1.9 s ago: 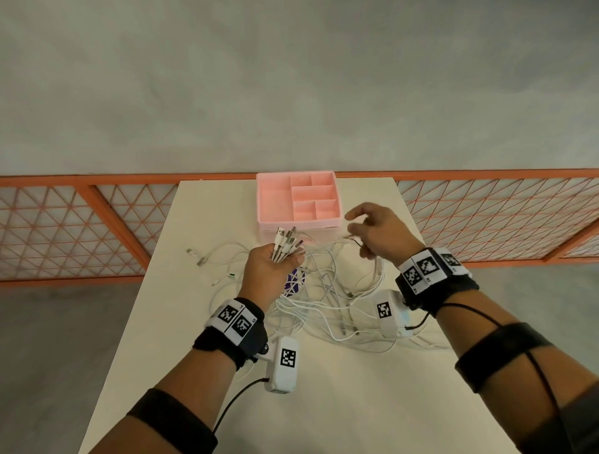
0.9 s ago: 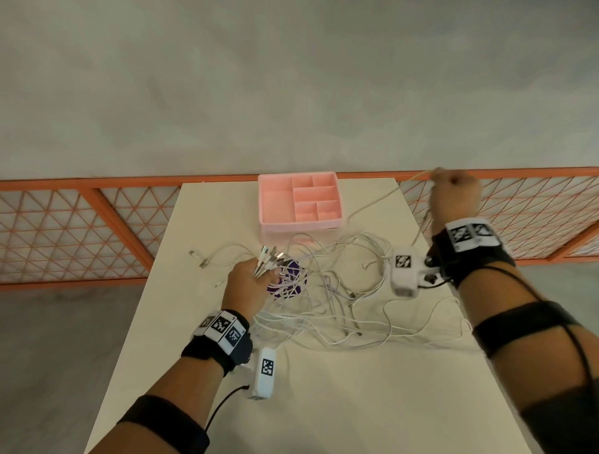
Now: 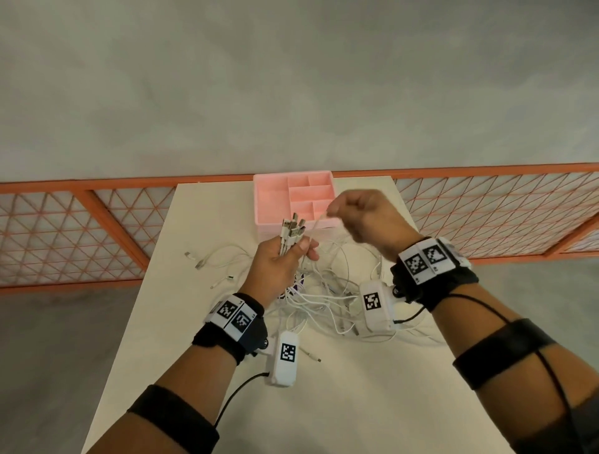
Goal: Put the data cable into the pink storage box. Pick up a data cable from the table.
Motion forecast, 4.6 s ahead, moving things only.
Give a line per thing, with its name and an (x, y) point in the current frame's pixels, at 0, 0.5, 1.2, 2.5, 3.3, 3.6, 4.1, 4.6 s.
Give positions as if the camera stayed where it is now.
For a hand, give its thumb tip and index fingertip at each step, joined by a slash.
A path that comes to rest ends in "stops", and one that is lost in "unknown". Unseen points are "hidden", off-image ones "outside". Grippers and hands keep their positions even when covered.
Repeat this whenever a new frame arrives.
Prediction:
bunch of white data cables: (291, 243) (249, 277) (283, 263) (271, 297) (276, 244) (283, 249) (309, 310) (272, 324)
white data cable: (323, 219) (438, 149) (302, 247) (460, 264) hidden hidden hidden hidden
left hand: (303, 238)/(314, 243) (259, 270)/(267, 276) (292, 259)/(299, 267) (263, 239)/(270, 261) (198, 169)/(216, 190) (173, 175)/(193, 193) (248, 249)/(249, 265) (276, 275)/(275, 289)
right hand: (334, 210)/(330, 216) (489, 121)/(479, 124) (305, 249)/(306, 259) (513, 245)/(534, 241) (345, 287)/(364, 292) (407, 291)/(425, 308) (469, 299)/(478, 308) (328, 285)/(329, 275)

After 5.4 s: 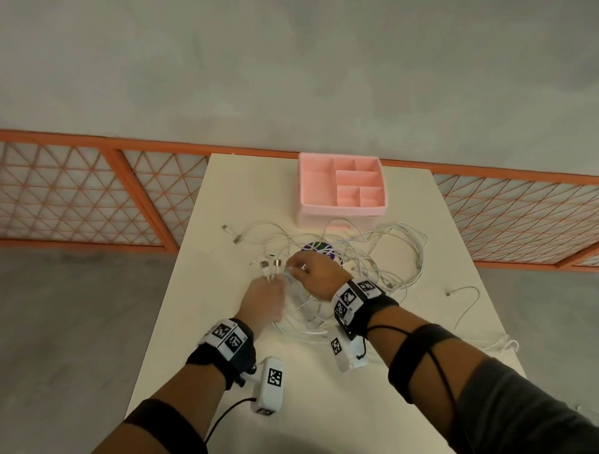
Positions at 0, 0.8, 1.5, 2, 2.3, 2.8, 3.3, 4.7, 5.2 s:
bunch of white data cables: (283, 316) (271, 306) (302, 282) (315, 293) (319, 297) (305, 284) (306, 281) (338, 257) (314, 274)
white data cable: (301, 268) (285, 231) (370, 175) (322, 233) (325, 246) (311, 267) (348, 270) hidden hidden
white data cable: hidden hidden hidden hidden hidden hidden hidden (363, 241) (335, 229)
left hand: (280, 278)/(283, 288) (254, 256)/(258, 268) (288, 222)/(295, 235) (314, 240)/(322, 250) (324, 243)/(324, 251) (287, 241)/(294, 245) (289, 229)/(289, 241) (358, 266)/(350, 268) (323, 227)/(330, 222)
right hand: (292, 268)/(288, 265) (277, 231)/(278, 229) (376, 134)/(368, 134) (326, 231)/(322, 239) (328, 249)/(320, 252) (330, 276)/(313, 265) (374, 273)/(371, 274) (365, 221)/(359, 229) (341, 237)/(338, 244)

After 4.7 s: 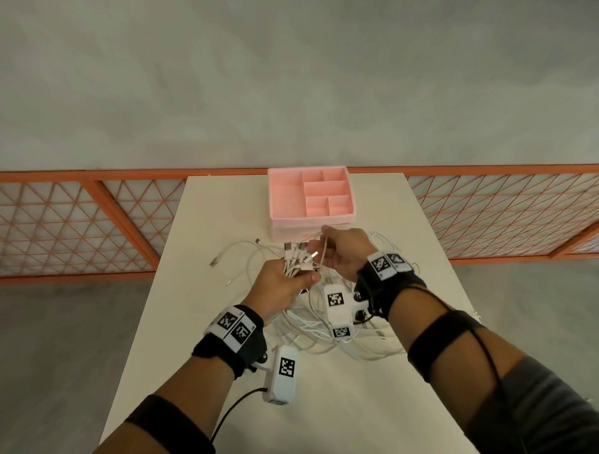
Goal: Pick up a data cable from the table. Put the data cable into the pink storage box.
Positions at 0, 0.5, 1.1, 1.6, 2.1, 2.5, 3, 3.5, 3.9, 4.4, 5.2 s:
bunch of white data cables: (296, 267) (275, 286) (283, 291) (278, 281) (275, 295) (280, 297) (303, 287) (304, 263) (306, 286) (341, 326) (324, 335)
white data cable: (324, 249) (292, 240) (331, 142) (327, 209) (316, 198) (418, 162) hidden hidden hidden hidden hidden
left hand: (316, 274)/(308, 278) (281, 239)/(288, 234) (286, 249)/(296, 245) (273, 234)/(284, 229) (281, 251)/(294, 245) (270, 236)/(283, 247) (281, 205)/(290, 223) (260, 191)/(270, 210) (224, 217)/(216, 244) (300, 287)/(284, 296) (302, 296)/(305, 301)
right hand: (323, 230)/(319, 238) (298, 247)/(297, 254) (368, 100)/(357, 111) (388, 227)/(389, 215) (329, 186)/(323, 197) (451, 166)/(441, 172) (467, 233)/(473, 233) (316, 281)/(338, 296) (425, 309)/(443, 322) (486, 279)/(489, 288) (293, 291)/(294, 276)

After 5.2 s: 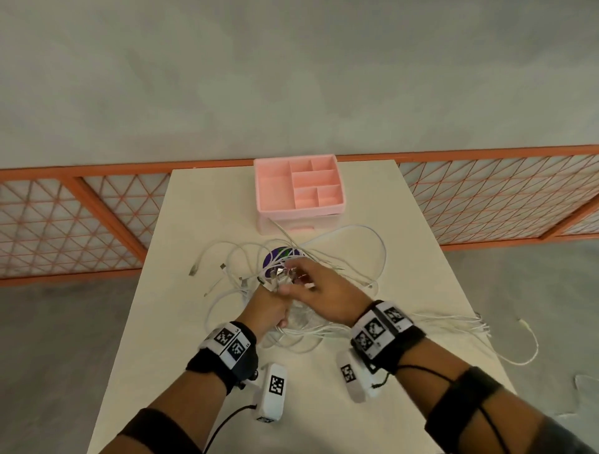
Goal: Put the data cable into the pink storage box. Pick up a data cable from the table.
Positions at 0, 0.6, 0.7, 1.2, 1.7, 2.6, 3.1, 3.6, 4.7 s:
bunch of white data cables: (314, 330) (298, 333) (298, 333) (287, 315) (278, 310) (295, 301) (294, 290) (288, 299) (286, 298)
white data cable: hidden hidden hidden (353, 269) (332, 256) (368, 143) (345, 212) (316, 194) (355, 213)
left hand: (291, 291)/(294, 296) (293, 310)/(299, 312) (288, 299)/(299, 298) (270, 264)/(271, 280) (271, 250)/(265, 272) (297, 246)/(299, 262) (295, 232)/(297, 242) (300, 254)/(292, 260) (272, 236)/(276, 253)
right hand: (279, 288)/(281, 271) (283, 274)/(277, 274) (271, 280)/(275, 267) (359, 265)/(359, 273) (339, 260)/(339, 260) (432, 86)/(435, 73) (323, 219)/(328, 232) (316, 189)/(319, 195) (369, 192)/(352, 186)

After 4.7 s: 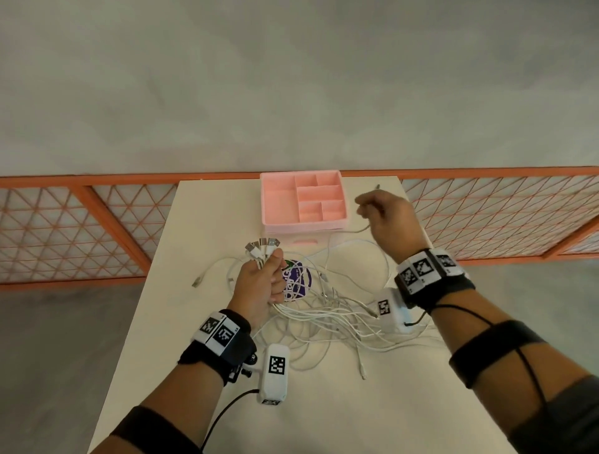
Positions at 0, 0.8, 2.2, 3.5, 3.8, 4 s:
bunch of white data cables: (290, 312) (292, 313) (280, 300) (301, 291) (293, 296) (304, 309)
white data cable: (360, 229) (298, 257) (386, 285) hidden hidden hidden
left hand: (278, 250)/(281, 267) (287, 256)/(287, 274) (241, 245)/(248, 258) (276, 228)/(286, 245) (223, 231)/(228, 245) (243, 246)/(244, 260)
right hand: (374, 209)/(358, 203) (294, 261)/(301, 270) (460, 281)/(448, 280) (289, 309)/(300, 311) (364, 323)/(376, 331) (434, 320)/(446, 328)

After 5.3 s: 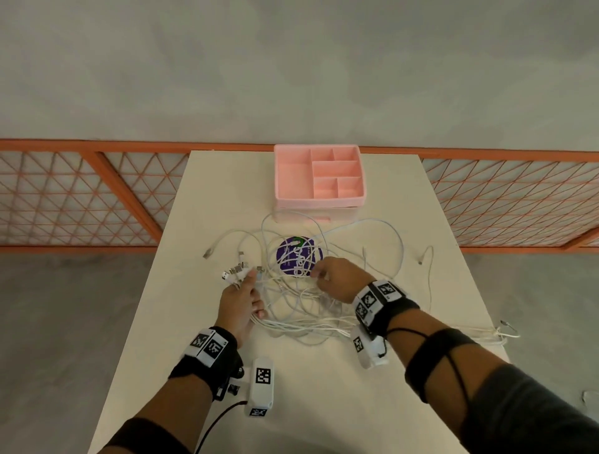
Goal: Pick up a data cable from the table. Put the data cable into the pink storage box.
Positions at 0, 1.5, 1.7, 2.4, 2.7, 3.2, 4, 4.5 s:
bunch of white data cables: (281, 325) (271, 284) (275, 284) (283, 290) (283, 289) (289, 290) (292, 289) (294, 291)
white data cable: (309, 275) (285, 286) (292, 286) (324, 283) hidden hidden hidden hidden
white data cable: hidden hidden hidden hidden (393, 265) (359, 234) (291, 257) (296, 268)
left hand: (255, 273)/(254, 290) (247, 244)/(258, 251) (250, 242)/(261, 252) (266, 239)/(272, 244) (256, 238)/(270, 242) (269, 235)/(278, 245) (287, 242)/(287, 239) (291, 246)/(292, 244)
right hand: (322, 279)/(314, 277) (288, 294)/(296, 299) (296, 294)/(305, 300) (338, 284)/(340, 290) (392, 264)/(392, 272) (351, 197)/(344, 193) (298, 262)/(296, 256) (310, 265)/(302, 261)

